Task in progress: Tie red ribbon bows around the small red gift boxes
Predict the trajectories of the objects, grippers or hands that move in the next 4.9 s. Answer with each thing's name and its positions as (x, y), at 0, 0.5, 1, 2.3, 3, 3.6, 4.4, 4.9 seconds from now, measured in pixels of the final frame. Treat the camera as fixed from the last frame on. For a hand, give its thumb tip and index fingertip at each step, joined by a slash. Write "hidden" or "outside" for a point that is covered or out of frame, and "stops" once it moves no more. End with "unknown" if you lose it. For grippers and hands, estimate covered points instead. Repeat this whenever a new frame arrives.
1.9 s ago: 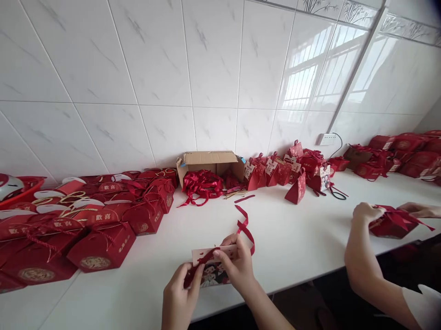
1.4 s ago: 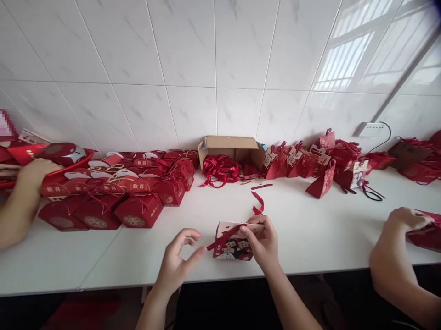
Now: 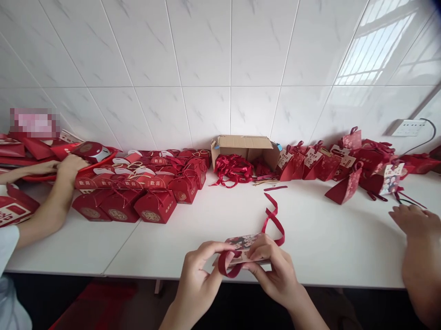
gift box with cartoon couple print and strap: (245, 250) (242, 249) (242, 243) (233, 258) (296, 196) (322, 170) stops
red square gift box with cord handle: (155, 205) (155, 205) (155, 205) (155, 205) (155, 205) (155, 205) (174, 216) (204, 224)
left hand: (231, 255)/(236, 250) (238, 263)/(244, 260) (233, 274)/(242, 265) (226, 245)/(219, 240) (206, 253)/(197, 236) (205, 252)/(198, 236) (177, 220)/(162, 205) (200, 233)/(208, 226)
right hand: (247, 263)/(254, 264) (246, 260)/(252, 261) (248, 263)/(252, 267) (236, 247)/(246, 254) unknown

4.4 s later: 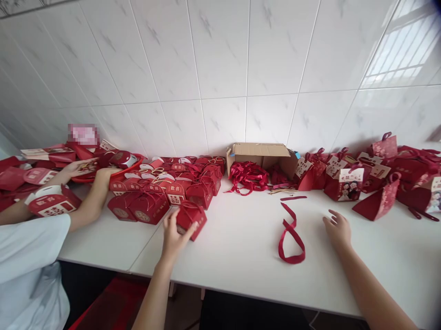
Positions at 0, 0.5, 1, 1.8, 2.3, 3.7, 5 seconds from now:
red square gift box with cord handle: (191, 220) (220, 230) (237, 232) (244, 238) (247, 241) (245, 242) (249, 246)
red satin ribbon: (291, 237) (291, 237) (291, 237) (290, 236) (281, 248) (273, 251) (249, 240)
left hand: (193, 224)/(181, 209) (216, 239)/(223, 232) (230, 245)/(235, 252) (238, 240)/(245, 228) (245, 232)/(250, 224) (236, 222)/(238, 219) (228, 228)/(225, 224)

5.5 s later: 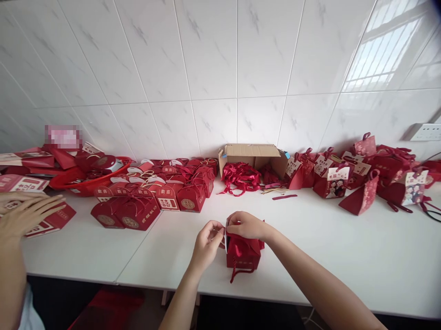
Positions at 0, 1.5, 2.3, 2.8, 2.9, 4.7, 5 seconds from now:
red satin ribbon: (241, 242) (243, 230) (243, 232) (241, 235) (241, 231) (242, 232) (242, 229)
left hand: (224, 229)/(224, 232) (157, 193)/(167, 192) (216, 229)/(211, 236) (209, 234)/(209, 237) (203, 229)/(204, 231) (203, 241)/(202, 245) (193, 222)/(194, 230)
right hand: (229, 230)/(236, 235) (266, 233)/(267, 220) (269, 230)/(270, 235) (269, 231)/(269, 237) (269, 230)/(271, 232) (278, 230)/(279, 229) (288, 220)/(287, 220)

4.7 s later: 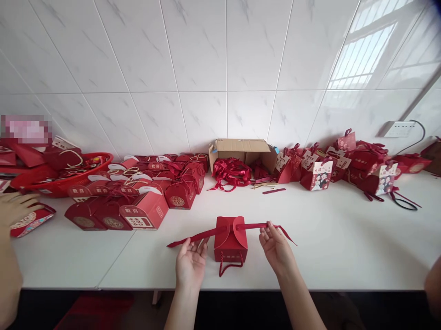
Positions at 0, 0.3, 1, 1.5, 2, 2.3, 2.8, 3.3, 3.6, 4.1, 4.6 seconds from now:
red square gift box with cord handle: (231, 240) (231, 240) (234, 249) (235, 252) (235, 254) (233, 256) (231, 259) (233, 262) (232, 265) (233, 262) (233, 261)
red satin ribbon: (232, 228) (231, 225) (234, 221) (233, 219) (235, 221) (234, 222) (232, 223) (232, 222) (235, 198) (233, 195) (231, 198)
left hand: (192, 239)/(190, 244) (181, 221)/(181, 229) (209, 184)/(208, 182) (213, 183)/(208, 181) (211, 181)/(208, 178) (215, 178)/(211, 176) (212, 174)/(213, 177) (211, 170)/(213, 177) (230, 178)/(229, 188) (228, 191)/(223, 177) (222, 181)/(226, 176)
right hand: (267, 223)/(268, 223) (276, 213)/(275, 213) (266, 174)/(255, 180) (257, 182)/(252, 181) (259, 175)/(258, 183) (260, 174)/(258, 181) (256, 173)/(256, 183) (259, 170)/(256, 177) (242, 180)/(239, 181) (241, 185)/(233, 192) (246, 193)/(229, 191)

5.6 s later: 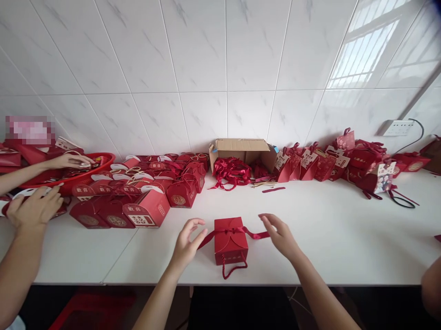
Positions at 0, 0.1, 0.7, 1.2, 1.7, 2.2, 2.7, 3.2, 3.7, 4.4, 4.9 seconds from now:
red satin ribbon: (231, 231) (231, 231) (230, 233) (230, 233) (235, 225) (232, 226) (230, 228) (226, 228) (228, 219) (228, 222) (227, 224)
left hand: (205, 229)/(204, 226) (213, 231)/(209, 227) (220, 234)/(206, 240) (218, 235)/(207, 239) (237, 232)/(230, 224) (225, 222)/(222, 215) (219, 230)/(215, 234) (206, 225)/(207, 228) (232, 211)/(234, 212) (228, 224)/(227, 227) (227, 228)/(220, 232)
right hand: (263, 219)/(259, 219) (251, 222)/(248, 224) (245, 229)/(253, 238) (249, 228)/(260, 239) (251, 220)/(251, 234) (233, 228)/(229, 231) (233, 225)/(230, 232) (232, 222)/(229, 232) (228, 229)/(226, 237) (230, 221)/(229, 237) (229, 222)/(231, 220)

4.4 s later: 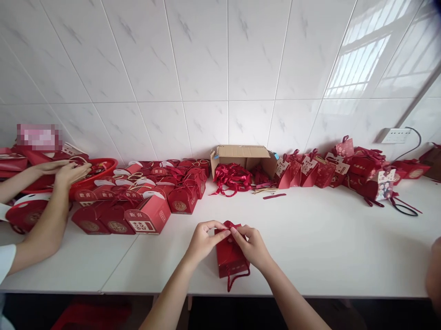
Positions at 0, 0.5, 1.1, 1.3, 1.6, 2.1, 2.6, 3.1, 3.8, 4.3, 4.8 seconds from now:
red satin ribbon: (229, 229) (228, 231) (229, 231) (229, 232) (229, 233) (233, 240) stops
left hand: (230, 231)/(228, 234) (229, 235)/(221, 239) (224, 234)/(220, 239) (225, 233)/(220, 236) (224, 237)/(223, 236) (227, 241)/(230, 242) (226, 239)/(228, 241) (223, 238)/(228, 238) (221, 240)/(226, 240) (227, 240)/(226, 243) (233, 233)/(224, 236)
right hand: (231, 227)/(230, 244) (230, 229)/(233, 227) (232, 234)/(229, 241) (230, 236)/(229, 247) (231, 234)/(228, 245) (245, 236)/(239, 227) (235, 231)/(232, 231) (245, 240)/(228, 248) (244, 242)/(228, 252) (242, 244)/(226, 251) (244, 233)/(239, 236)

